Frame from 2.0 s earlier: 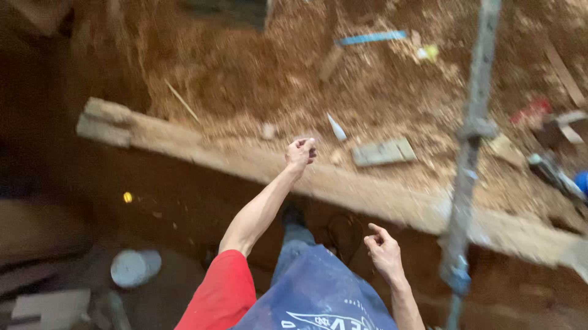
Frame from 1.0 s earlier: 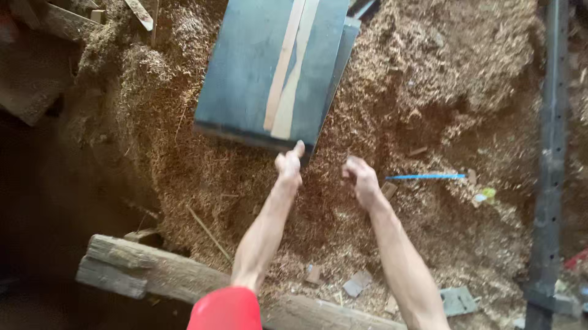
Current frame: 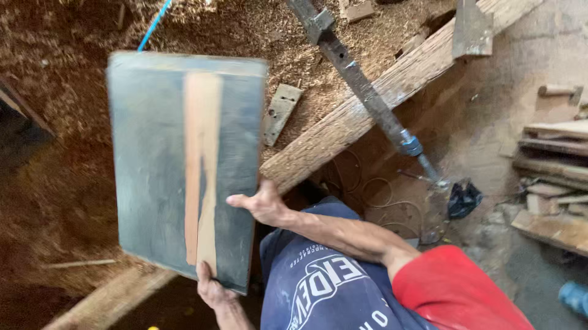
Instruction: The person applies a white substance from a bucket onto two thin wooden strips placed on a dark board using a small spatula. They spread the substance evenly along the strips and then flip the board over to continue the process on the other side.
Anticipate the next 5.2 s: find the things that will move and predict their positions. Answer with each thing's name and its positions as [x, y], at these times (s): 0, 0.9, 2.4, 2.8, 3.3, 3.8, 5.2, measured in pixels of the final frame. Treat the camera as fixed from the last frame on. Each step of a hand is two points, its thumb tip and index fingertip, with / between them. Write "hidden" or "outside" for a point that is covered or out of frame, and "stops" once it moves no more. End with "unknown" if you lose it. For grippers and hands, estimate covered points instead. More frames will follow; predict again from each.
dark board with two wood-colored strips: [187, 165] [257, 156] [259, 170] [247, 175] [253, 193] [241, 179] hidden
small metal spatula: hidden hidden hidden hidden hidden [352, 79] [284, 317]
left hand: [198, 263]/[205, 249] [219, 223]/[216, 224] [278, 202]/[276, 200] [276, 207]/[275, 204] [280, 227]/[278, 225] [258, 223]/[267, 224] [341, 282]/[343, 270]
right hand: [230, 200]/[233, 182] [291, 206]/[291, 207] [335, 158]/[335, 142] [373, 30]/[376, 24] [352, 42]/[356, 37] [351, 106]/[353, 102] [295, 314]/[294, 309]

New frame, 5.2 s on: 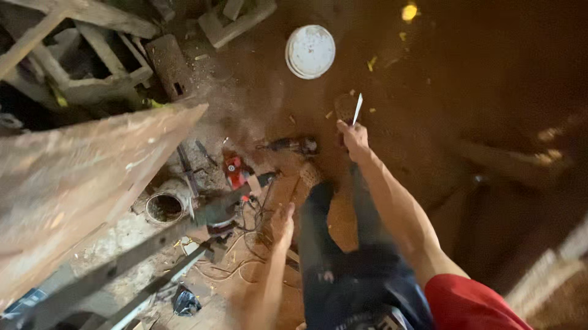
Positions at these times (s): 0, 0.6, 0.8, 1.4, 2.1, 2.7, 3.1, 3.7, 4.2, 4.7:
white plastic bucket: [310, 55] [342, 5] [338, 41] [388, 193] outside outside outside stops
round white bucket lid: [311, 50] [361, 26] [391, 62] [482, 229] outside outside outside [536, 328] [555, 313] [555, 313]
small metal spatula: [357, 110] [397, 46] [426, 100] [500, 266] outside outside outside outside outside outside
left hand: [290, 202]/[287, 206] [316, 53]/[306, 51] [312, 70]/[304, 70] [337, 182]/[329, 182] outside outside outside outside/[587, 317] outside outside
right hand: [340, 121]/[343, 128] [375, 63]/[385, 61] [398, 103]/[410, 102] [461, 254]/[469, 258] outside outside outside outside outside outside

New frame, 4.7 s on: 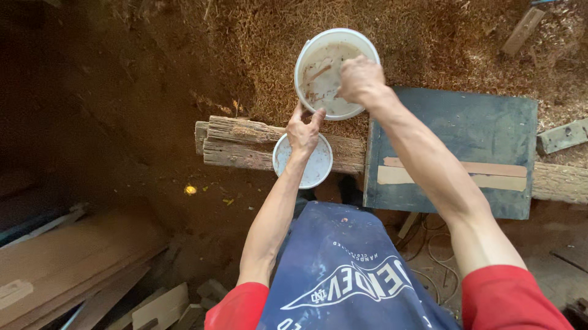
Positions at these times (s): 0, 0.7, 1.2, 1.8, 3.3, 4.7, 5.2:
dark board with two wood-colored strips: [452, 152] [452, 152] [448, 155] [435, 162] [451, 173] [454, 168] [453, 174]
small metal spatula: [342, 90] [368, 97] [459, 144] [514, 208] [496, 197] [492, 199] [475, 199]
left hand: [325, 109]/[303, 95] [318, 113]/[299, 100] [356, 169]/[339, 172] [376, 187]/[353, 193] [388, 192]/[366, 190] [389, 191]/[370, 184] [392, 193]/[371, 190]
right hand: [351, 76]/[355, 75] [385, 107]/[388, 109] [452, 164]/[455, 160] [490, 210]/[500, 214] [497, 215]/[494, 203] [489, 213]/[488, 204] [471, 212]/[473, 203]

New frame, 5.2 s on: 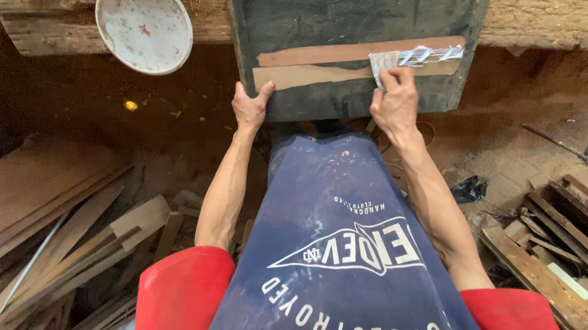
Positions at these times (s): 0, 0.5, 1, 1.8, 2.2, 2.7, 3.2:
dark board with two wood-colored strips: [354, 37] [356, 32] [345, 28] [360, 45] [357, 37] [359, 37] [354, 30]
small metal spatula: [384, 71] [421, 62] [453, 61] [383, 68] [352, 79] [367, 68] [427, 62]
right hand: [380, 91]/[382, 77] [420, 82]/[422, 63] [457, 72]/[454, 50] [382, 82]/[383, 72] [356, 91]/[354, 78] [371, 85]/[368, 74] [427, 72]/[430, 54]

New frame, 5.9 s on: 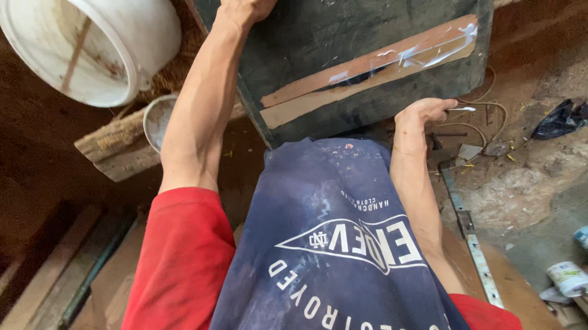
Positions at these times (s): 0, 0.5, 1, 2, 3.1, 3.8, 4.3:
dark board with two wood-colored strips: [354, 46] [343, 44] [367, 43] [359, 45] [367, 28] [363, 25] [358, 34]
small metal spatula: [458, 109] [461, 103] [406, 93] [325, 102] [307, 98] [282, 107] [320, 103]
right hand: [461, 101]/[440, 105] [460, 97]/[438, 103] [396, 108]/[419, 86] [328, 111]/[323, 100] [312, 112]/[308, 95] [288, 125]/[284, 109] [322, 108]/[321, 89]

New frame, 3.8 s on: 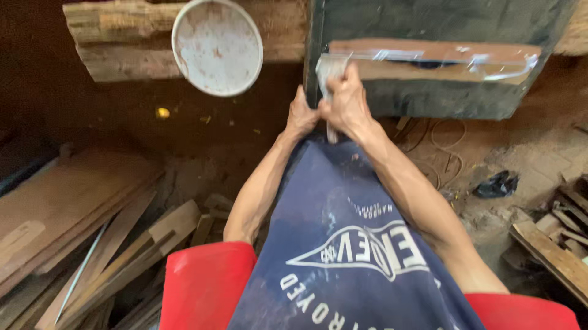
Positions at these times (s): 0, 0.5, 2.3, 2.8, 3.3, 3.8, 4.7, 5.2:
dark board with two wood-colored strips: [432, 32] [426, 37] [429, 37] [427, 49] [427, 45] [431, 42] [428, 39] [430, 48]
small metal spatula: [329, 78] [367, 88] [361, 13] [339, 74] [335, 75] [319, 83] [337, 67] [335, 79]
right hand: [328, 99]/[329, 82] [368, 94]/[374, 75] [369, 2]/outside [336, 98]/[339, 79] [333, 90]/[335, 79] [319, 99]/[322, 78] [331, 86]/[337, 65] [335, 93]/[339, 76]

